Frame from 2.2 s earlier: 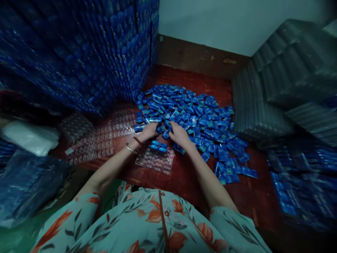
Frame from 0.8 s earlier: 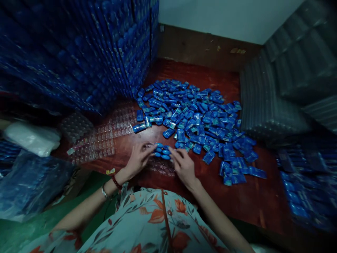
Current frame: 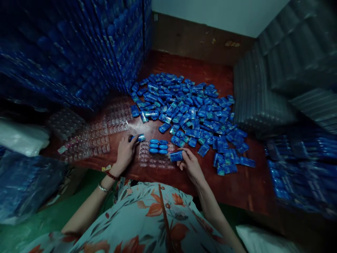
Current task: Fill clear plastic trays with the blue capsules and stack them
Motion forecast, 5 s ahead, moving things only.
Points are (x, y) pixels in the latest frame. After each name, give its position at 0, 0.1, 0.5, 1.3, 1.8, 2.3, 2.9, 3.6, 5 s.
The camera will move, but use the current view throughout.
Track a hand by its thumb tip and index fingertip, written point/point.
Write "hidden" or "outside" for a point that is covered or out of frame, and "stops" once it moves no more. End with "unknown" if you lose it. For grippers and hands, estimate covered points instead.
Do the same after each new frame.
clear plastic tray: (157, 155) (157, 155) (157, 155) (157, 153) (158, 152) (160, 152) (160, 152) (161, 150) (162, 150)
blue capsule pack: (140, 138) (138, 140) (131, 156) (151, 156) (155, 153) (159, 150) stops
blue capsule pack: (176, 157) (175, 159) (174, 163) (162, 158) (162, 155) (168, 153) stops
blue capsule pack: hidden hidden hidden hidden hidden (163, 127) (139, 155) (156, 156) (159, 154)
blue capsule pack: hidden hidden hidden hidden hidden (175, 139) (185, 161) (164, 159) (167, 156)
left hand: (138, 141)/(139, 135) (137, 143)/(137, 136) (128, 161)/(129, 154) (144, 162)/(154, 155) (152, 159)/(158, 155) (165, 129)/(158, 126) (132, 156)/(134, 153) (153, 164)/(155, 165) (157, 131)/(161, 127)
right hand: (182, 150)/(178, 149) (181, 154)/(177, 154) (177, 163)/(178, 154) (169, 165)/(157, 161) (164, 160)/(156, 155) (178, 141)/(175, 136) (185, 160)/(186, 154) (169, 163)/(162, 159) (183, 141)/(180, 134)

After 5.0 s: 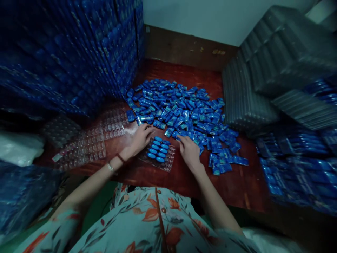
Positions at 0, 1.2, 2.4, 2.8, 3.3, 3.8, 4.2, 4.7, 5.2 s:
blue capsule pack: hidden (141, 161) (155, 162) (153, 160) (153, 160) (153, 160) (153, 160) (153, 160) hidden
blue capsule pack: hidden hidden hidden (148, 121) (146, 124) (149, 133) (150, 134) (151, 135) (148, 137)
blue capsule pack: hidden hidden hidden (170, 130) (183, 147) (184, 150) (178, 142) (173, 139) (173, 144)
left hand: (152, 134)/(156, 131) (136, 167)/(139, 162) (147, 156)/(154, 151) (149, 117)/(150, 113) (145, 126)/(148, 125) (147, 134)/(151, 133) (146, 135)/(151, 135) (149, 140)/(152, 141) (146, 126)/(150, 123)
right hand: (178, 144)/(175, 137) (167, 168)/(161, 166) (171, 156)/(168, 152) (167, 130)/(172, 122) (184, 142)/(183, 139) (188, 152)/(185, 148) (181, 144)/(178, 139) (172, 139)/(169, 142) (164, 128)/(157, 128)

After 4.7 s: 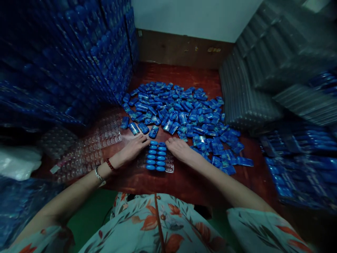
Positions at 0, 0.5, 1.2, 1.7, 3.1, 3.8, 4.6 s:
blue capsule pack: (144, 129) (143, 130) (120, 146) (142, 149) stops
blue capsule pack: (154, 131) (152, 134) (178, 157) (171, 154) (168, 152) stops
blue capsule pack: hidden hidden (132, 129) (132, 129) (134, 137) (139, 153) (140, 154)
blue capsule pack: hidden hidden hidden hidden (191, 152) (168, 157) (170, 155)
left hand: (146, 146)/(150, 147) (143, 131)/(147, 127) (120, 148)/(115, 140) (138, 154)/(145, 149) (134, 137)/(134, 134) (138, 158)/(144, 153) (125, 123)/(124, 120)
right hand: (169, 144)/(167, 146) (161, 133)/(154, 132) (181, 158)/(183, 152) (176, 158)/(168, 153) (189, 148)/(189, 143) (174, 161)/(166, 158) (167, 137)/(163, 134)

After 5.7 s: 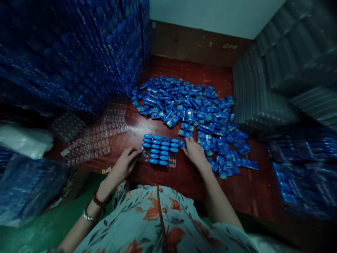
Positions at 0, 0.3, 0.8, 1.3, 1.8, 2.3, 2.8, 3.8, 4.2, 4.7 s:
blue capsule pack: (183, 144) (188, 157) (173, 157) (175, 155) (176, 153) (176, 153) (176, 153) hidden hidden hidden
blue capsule pack: hidden (186, 134) (186, 134) (186, 134) (184, 134) (196, 137) (177, 159) (173, 155) (173, 155) hidden
blue capsule pack: hidden hidden hidden hidden hidden (167, 119) (171, 116) (146, 149) (145, 150) hidden
blue capsule pack: hidden hidden hidden hidden hidden hidden hidden hidden (172, 123) (198, 148)
left hand: (139, 157)/(144, 151) (140, 154)/(147, 148) (146, 156)/(151, 152) (145, 158)/(152, 155) (145, 154)/(147, 140) (166, 125)/(166, 124) (169, 121)/(174, 112) (143, 155)/(152, 152) (145, 138)/(149, 136) (171, 126)/(171, 124)
right hand: (183, 147)/(183, 141) (189, 153)/(191, 149) (181, 163)/(171, 156) (179, 161)/(169, 153) (186, 136)/(188, 131) (195, 140)/(198, 137) (184, 164)/(176, 157) (184, 137)/(179, 132) (178, 122)/(171, 120) (200, 151)/(199, 146)

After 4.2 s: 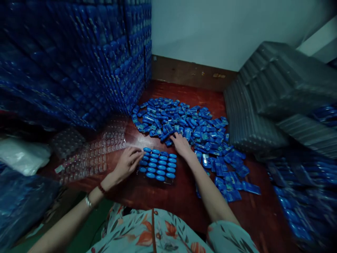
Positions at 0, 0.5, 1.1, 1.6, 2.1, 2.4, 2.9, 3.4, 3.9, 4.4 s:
clear plastic tray: (157, 166) (157, 166) (157, 166) (157, 166) (157, 166) (153, 163) (156, 161) (156, 159) (158, 157) (157, 155)
blue capsule pack: hidden (169, 139) (138, 136) (125, 178) (131, 172) (138, 170) hidden hidden hidden hidden
blue capsule pack: (170, 141) (195, 168) (173, 179) (171, 190) (165, 178) (165, 178) hidden hidden hidden hidden
left hand: (142, 157)/(147, 154) (168, 144)/(168, 142) (136, 141)/(137, 136) (122, 179)/(121, 173) (128, 174)/(132, 169) (136, 177)/(142, 172) (137, 170)/(143, 166) (138, 172)/(143, 170) (139, 166)/(145, 163) (142, 166)/(145, 168)
right hand: (175, 141)/(169, 138) (197, 172)/(196, 166) (179, 183)/(176, 175) (176, 189)/(177, 183) (170, 182)/(164, 177) (168, 182)/(165, 182) (171, 176)/(165, 170) (173, 175)/(163, 169) (174, 174)/(164, 168) (174, 171)/(165, 165)

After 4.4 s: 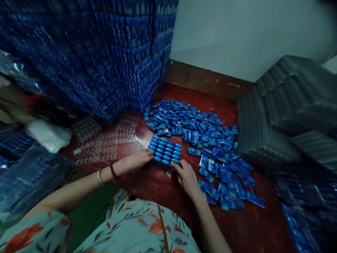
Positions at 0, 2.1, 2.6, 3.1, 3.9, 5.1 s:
clear plastic tray: (164, 152) (121, 5) outside outside hidden hidden
clear plastic tray: (127, 129) (127, 129) (127, 129) (127, 129) (137, 129) (157, 170)
left hand: (150, 159)/(153, 161) (84, 5)/(96, 2) unknown

